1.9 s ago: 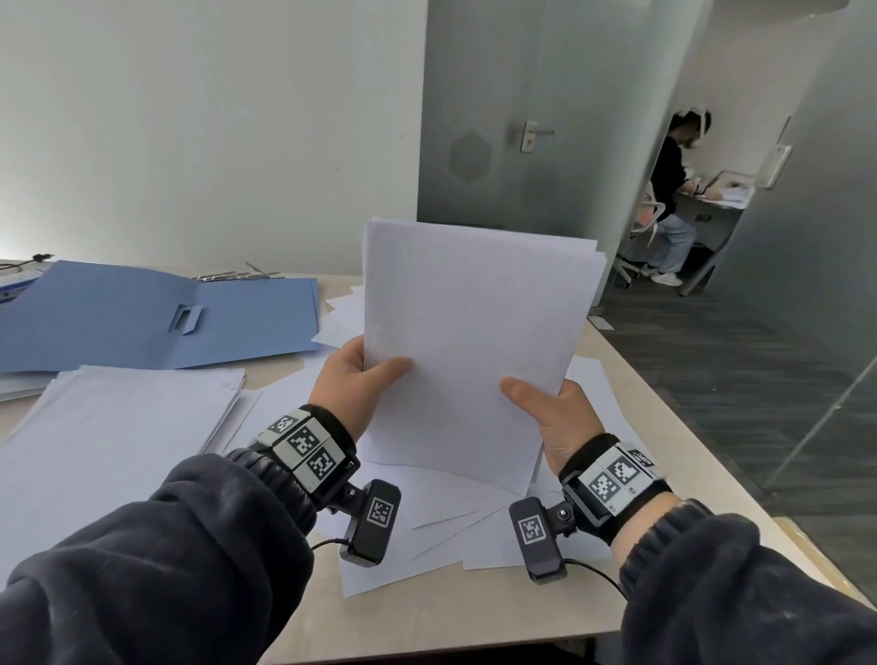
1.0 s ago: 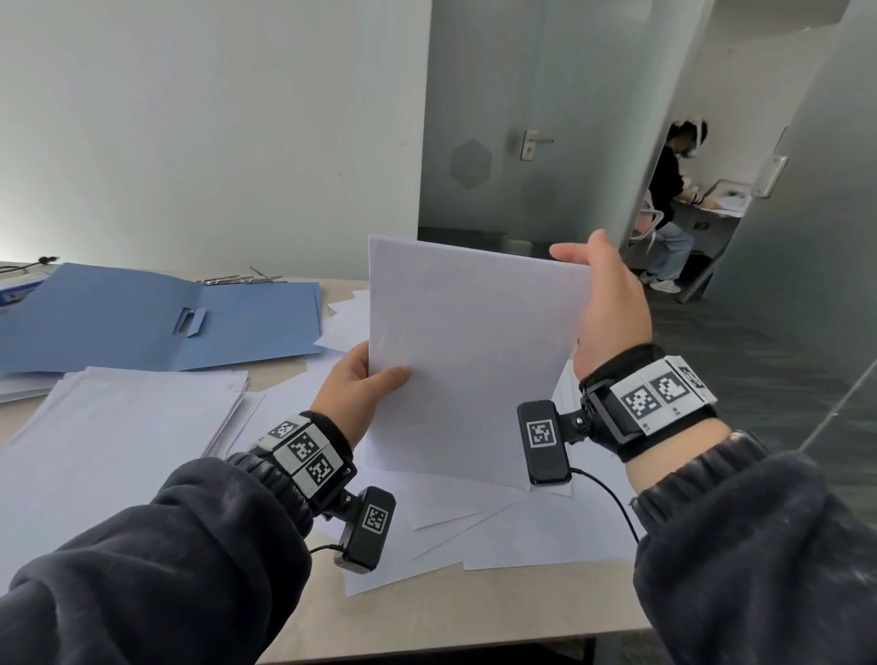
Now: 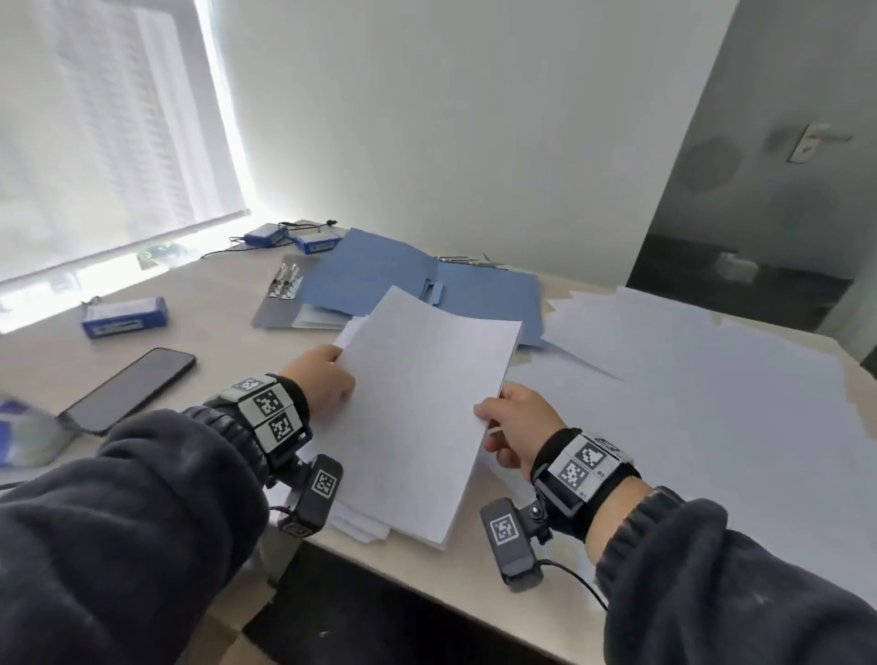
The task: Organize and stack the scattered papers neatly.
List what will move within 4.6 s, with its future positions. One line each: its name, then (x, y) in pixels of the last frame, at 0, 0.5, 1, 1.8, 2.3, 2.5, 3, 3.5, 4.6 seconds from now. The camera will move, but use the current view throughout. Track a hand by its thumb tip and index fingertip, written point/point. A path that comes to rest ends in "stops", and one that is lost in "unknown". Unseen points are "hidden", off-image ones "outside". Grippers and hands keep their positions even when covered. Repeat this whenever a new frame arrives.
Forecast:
stack of white paper: (407, 404) (381, 409) stops
stack of white paper: hidden hidden (644, 458) (644, 458) (676, 464) (673, 462) (680, 468) (680, 469) (711, 462)
left hand: (349, 389)/(355, 366) (353, 369)/(354, 342) (585, 429)/(592, 415) (588, 444)/(604, 442) (559, 433)/(575, 426) (560, 428)/(563, 415) (581, 439)/(594, 429) (560, 431)/(574, 427) (674, 453)/(664, 434)
right hand: (484, 414)/(485, 412) (461, 407)/(457, 406) (693, 450)/(684, 464) (748, 568)/(744, 485) (746, 570)/(735, 487) (746, 571)/(735, 486) (745, 569)/(735, 486) stops

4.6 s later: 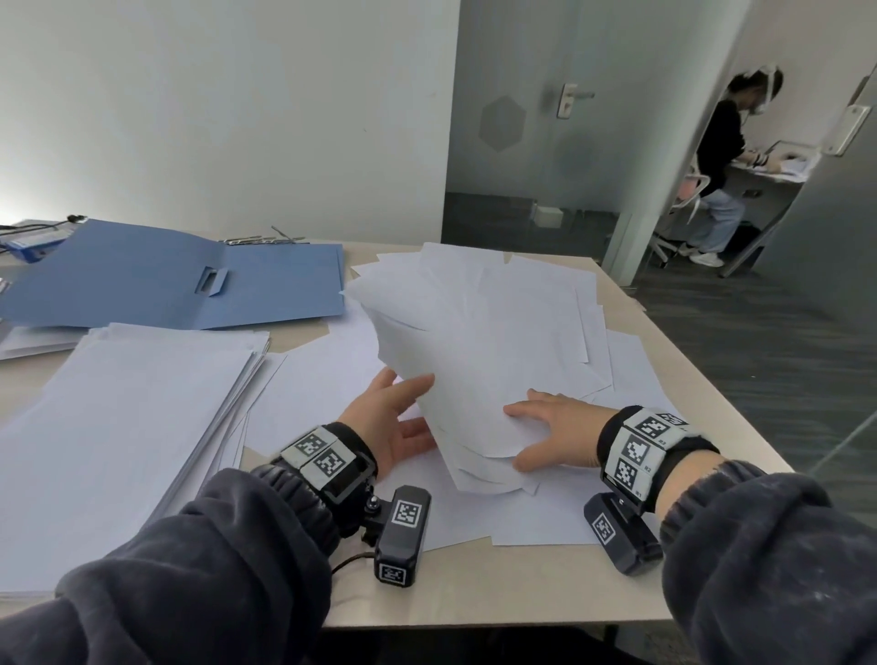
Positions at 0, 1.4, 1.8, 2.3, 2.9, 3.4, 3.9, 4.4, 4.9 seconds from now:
stack of white paper: (473, 384) (391, 357) (403, 317) (423, 439) (430, 432) (448, 349) (447, 298) (423, 338) (346, 342)
left hand: (435, 385)/(432, 370) (335, 352)/(325, 341) (327, 332)/(309, 325) (362, 418)/(348, 427) (375, 429)/(381, 406) (392, 327)/(392, 305) (385, 309)/(375, 302) (378, 358)/(377, 362) (333, 376)/(331, 355)
right hand: (515, 462)/(504, 403) (507, 412)/(523, 398) (559, 406)/(537, 412) (523, 429)/(518, 432) (499, 429)/(493, 410) (517, 330)/(511, 310) (519, 313)/(505, 301) (481, 342)/(482, 359) (491, 332)/(493, 329)

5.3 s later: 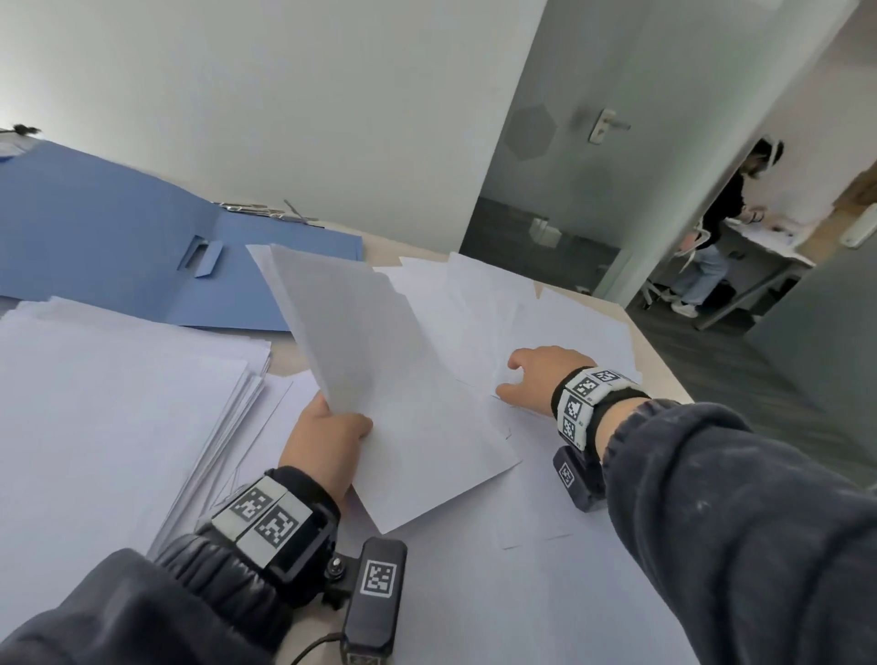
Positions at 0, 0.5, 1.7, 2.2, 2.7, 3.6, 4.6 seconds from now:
stack of white paper: (384, 391) (388, 394) (381, 383) (401, 397) (395, 418) (369, 411) (428, 426)
few white sheets: (459, 329) (464, 332) (470, 322) (471, 310) (412, 352) (443, 394) hidden
left hand: (367, 429)/(376, 396) (371, 428)/(382, 393) (360, 414)/(362, 386) (370, 421)/(374, 386) (408, 388)/(383, 377) (357, 424)/(344, 422) (394, 437)/(398, 402)
right hand: (499, 385)/(511, 363) (486, 385)/(497, 366) (533, 365)/(531, 370) (558, 358)/(549, 368) (509, 418)/(498, 417) (526, 461)/(480, 454) (526, 390)/(538, 381)

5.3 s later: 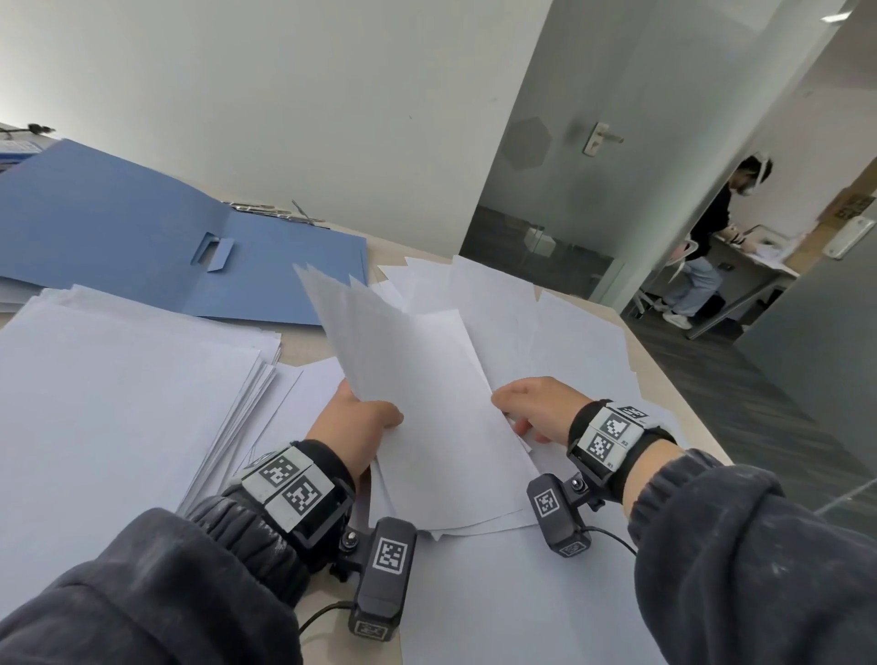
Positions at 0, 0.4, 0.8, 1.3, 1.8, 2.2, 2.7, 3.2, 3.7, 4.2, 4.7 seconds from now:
stack of white paper: (432, 418) (470, 388) (538, 345) (579, 363) (565, 401) (559, 411) (582, 420) (606, 437) (589, 442) (581, 433) (569, 424)
left hand: (398, 418)/(397, 383) (435, 436)/(442, 399) (470, 408)/(470, 350) (525, 429)/(521, 366) (578, 431)/(548, 348) (573, 422)/(553, 318) (591, 445)/(563, 354) (634, 411)/(606, 250) (626, 414)/(594, 351) (589, 441)/(550, 400) (500, 481)/(524, 449)
right hand: (494, 399)/(493, 409) (540, 389)/(537, 381) (634, 403)/(639, 380) (730, 450)/(718, 405) (713, 461)/(726, 413) (722, 449)/(778, 380) (796, 454)/(732, 414) outside/(794, 400) outside (788, 459)/(747, 420) (698, 494)/(669, 460)

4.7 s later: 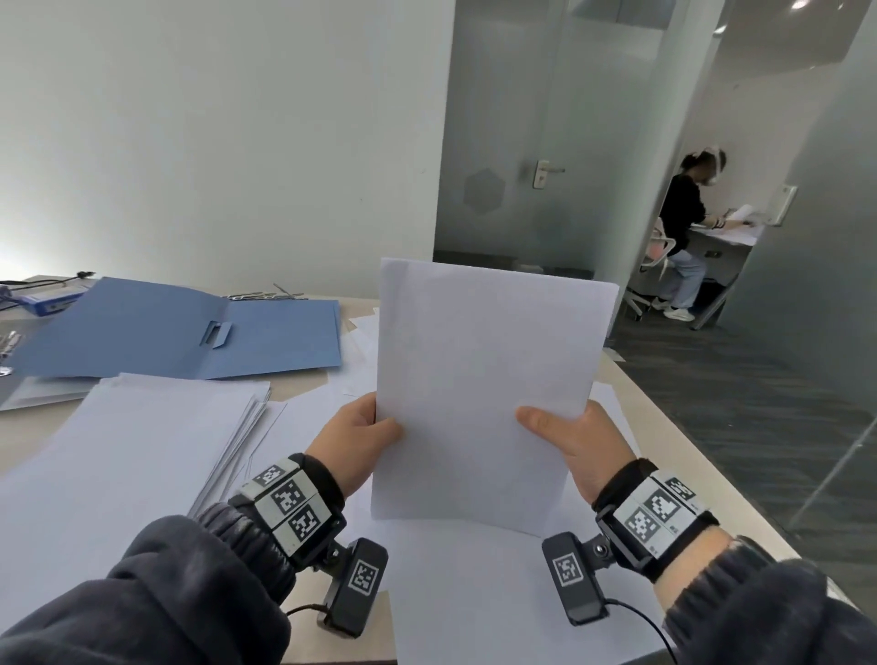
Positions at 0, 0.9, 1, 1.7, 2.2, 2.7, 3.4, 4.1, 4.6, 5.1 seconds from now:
stack of white paper: (480, 398) (111, 486) (104, 496) (145, 432) stops
bunch of white sheets: hidden hidden hidden (472, 580) (490, 593) (491, 602) (469, 578) (467, 535) (467, 524) (464, 517)
left hand: (399, 429)/(419, 409) outside outside (307, 441)/(314, 438) (427, 483)/(429, 451) (424, 543)/(429, 479) (427, 554)/(414, 489) (436, 552)/(424, 491) (403, 504)/(435, 491) (359, 544)/(423, 540)
right hand: (516, 406)/(514, 394) (190, 458)/(195, 445) (182, 462)/(190, 448) (395, 431)/(386, 434) outside/(487, 558) outside/(494, 559) (530, 649)/(484, 562) (546, 603)/(494, 543) (545, 602)/(496, 533) (534, 603)/(499, 591)

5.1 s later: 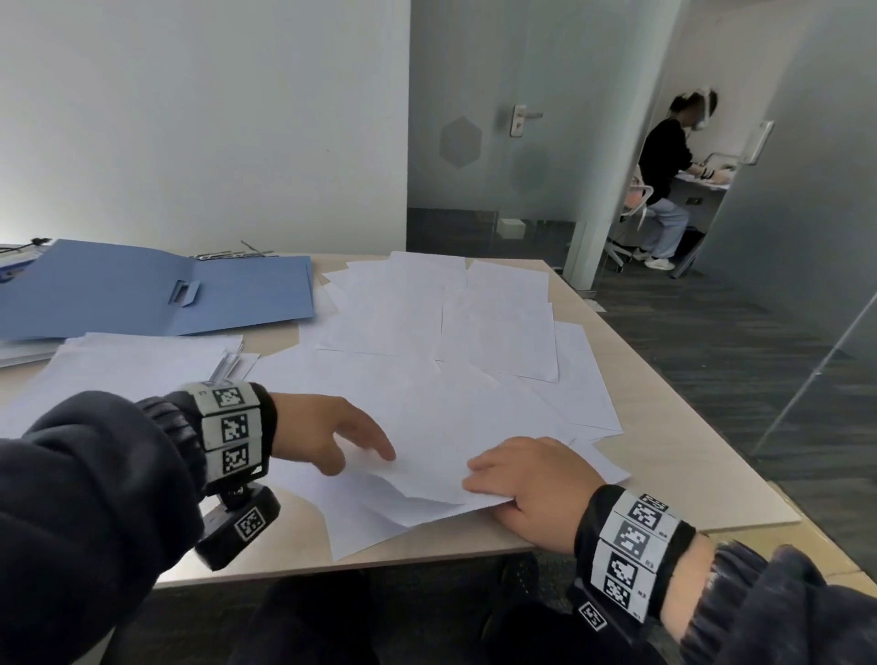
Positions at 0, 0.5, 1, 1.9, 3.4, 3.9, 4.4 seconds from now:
bunch of white sheets: (432, 439) (418, 453) (423, 467) (425, 468) (567, 343) (614, 357) (511, 425)
bunch of white sheets: hidden hidden hidden hidden (378, 449) (380, 442) (404, 387)
left hand: (331, 467)/(393, 461) (370, 432)/(341, 389) (382, 429)/(351, 401) (370, 428)/(379, 412) (384, 522)/(389, 420) (383, 493)/(386, 406) (374, 413)/(356, 423)
right hand: (497, 509)/(468, 503) (449, 533)/(429, 473) (446, 571)/(431, 476) (457, 577)/(436, 476) (576, 371)/(575, 369) (623, 386)/(621, 387) (553, 434)/(544, 428)

